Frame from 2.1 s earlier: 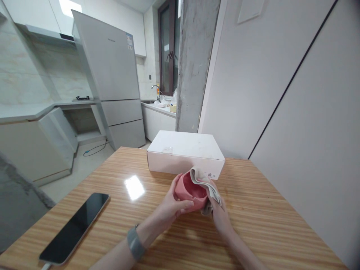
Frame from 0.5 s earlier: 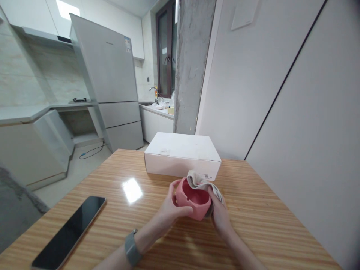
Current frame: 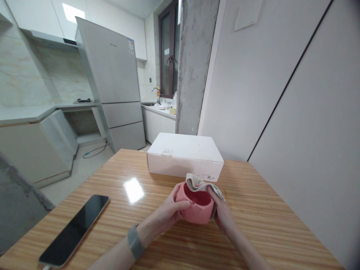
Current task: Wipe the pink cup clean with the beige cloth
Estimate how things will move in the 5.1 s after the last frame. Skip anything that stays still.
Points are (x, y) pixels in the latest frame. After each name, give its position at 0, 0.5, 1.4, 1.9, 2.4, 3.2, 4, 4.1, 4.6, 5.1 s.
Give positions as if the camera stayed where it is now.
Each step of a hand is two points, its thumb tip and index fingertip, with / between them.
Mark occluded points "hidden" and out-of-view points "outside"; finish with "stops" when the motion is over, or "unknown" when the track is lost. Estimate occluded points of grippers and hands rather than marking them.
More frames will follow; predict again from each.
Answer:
pink cup: (195, 204) (194, 198) (195, 195) (192, 202) (190, 196) (190, 199) (193, 199) (190, 195) (198, 198) (193, 198)
left hand: (191, 205)/(190, 182) (192, 198)/(185, 177) (197, 209)/(185, 176) (196, 218)/(188, 182) (188, 195)/(182, 177) (193, 205)/(185, 179) (195, 210)/(188, 178) (198, 209)/(183, 176) (192, 202)/(189, 181) (197, 213)/(187, 179)

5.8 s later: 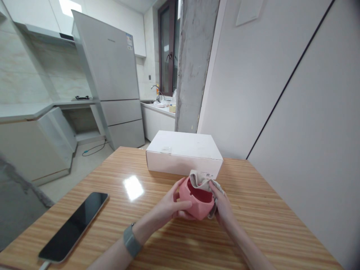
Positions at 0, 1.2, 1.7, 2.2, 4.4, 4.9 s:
pink cup: (196, 200) (191, 191) (186, 189) (194, 185) (193, 194) (187, 193)
beige cloth: (209, 186) (209, 188) (206, 190) (211, 190) (213, 188) (204, 192)
left hand: (192, 205)/(189, 179) (179, 182)/(190, 181) (181, 182)/(185, 179) (184, 186)/(184, 180) (186, 194)/(187, 177) (183, 186)/(181, 176)
right hand: (209, 181)/(202, 181) (216, 181)/(201, 177) (204, 193)/(200, 183) (216, 180)/(203, 182) (212, 186)/(204, 181) (206, 198)/(199, 181)

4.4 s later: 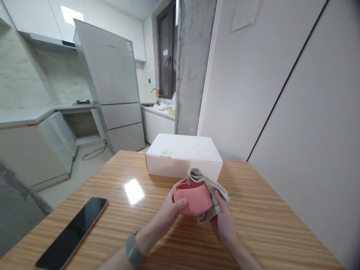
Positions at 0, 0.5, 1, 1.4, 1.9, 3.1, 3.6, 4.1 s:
pink cup: (193, 199) (187, 197) (192, 198) (190, 198) (186, 194) (189, 194) (191, 199) (184, 194)
beige cloth: (213, 192) (205, 196) (212, 194) (210, 192) (205, 194) (209, 194) (206, 193) (203, 196)
left hand: (185, 199)/(187, 180) (183, 190)/(181, 180) (180, 192)/(192, 185) (186, 194)/(186, 184) (175, 184)/(179, 182) (179, 185)/(183, 181) (184, 193)/(185, 181) (183, 189)/(174, 178)
right hand: (213, 190)/(204, 185) (206, 202)/(199, 184) (210, 195)/(206, 185) (210, 185)/(198, 178) (203, 202)/(202, 194) (207, 195)/(205, 190) (208, 186)/(198, 182) (205, 198)/(202, 191)

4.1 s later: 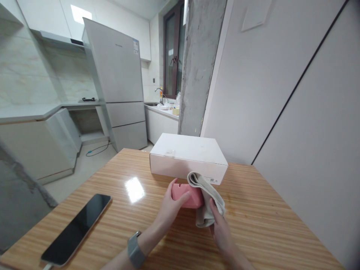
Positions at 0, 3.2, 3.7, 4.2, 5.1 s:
pink cup: (188, 196) (197, 200) (199, 209) (194, 201) (193, 197)
beige cloth: (208, 198) (219, 195) (219, 197) (219, 198) (211, 200)
left hand: (187, 190)/(178, 179) (186, 189)/(188, 183) (198, 210)/(193, 184) (181, 185)/(197, 192) (179, 184)/(200, 197)
right hand: (209, 200)/(206, 193) (215, 196)/(209, 189) (217, 194)/(209, 190) (217, 195)/(210, 189) (213, 190)/(202, 186)

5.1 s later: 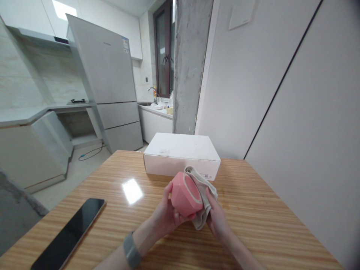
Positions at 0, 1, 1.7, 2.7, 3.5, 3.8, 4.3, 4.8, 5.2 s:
left hand: (173, 182)/(193, 193) (179, 187)/(180, 180) (179, 186)/(177, 178) (185, 195)/(177, 178) (185, 194)/(179, 181) (194, 208)/(178, 175) (184, 191)/(179, 179) (193, 207)/(177, 176) (190, 203)/(178, 176)

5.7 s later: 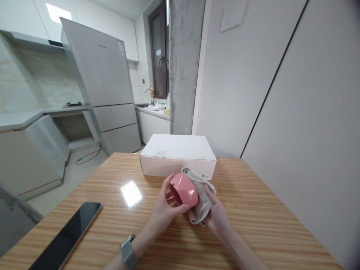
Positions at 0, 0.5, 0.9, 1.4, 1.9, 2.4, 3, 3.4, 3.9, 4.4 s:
left hand: (189, 205)/(172, 175) (190, 209)/(176, 176) (183, 196)/(174, 179) (189, 214)/(182, 182) (183, 199)/(168, 175) (189, 214)/(181, 181) (190, 212)/(180, 178) (185, 210)/(182, 179) (188, 208)/(179, 178) (181, 206)/(187, 185)

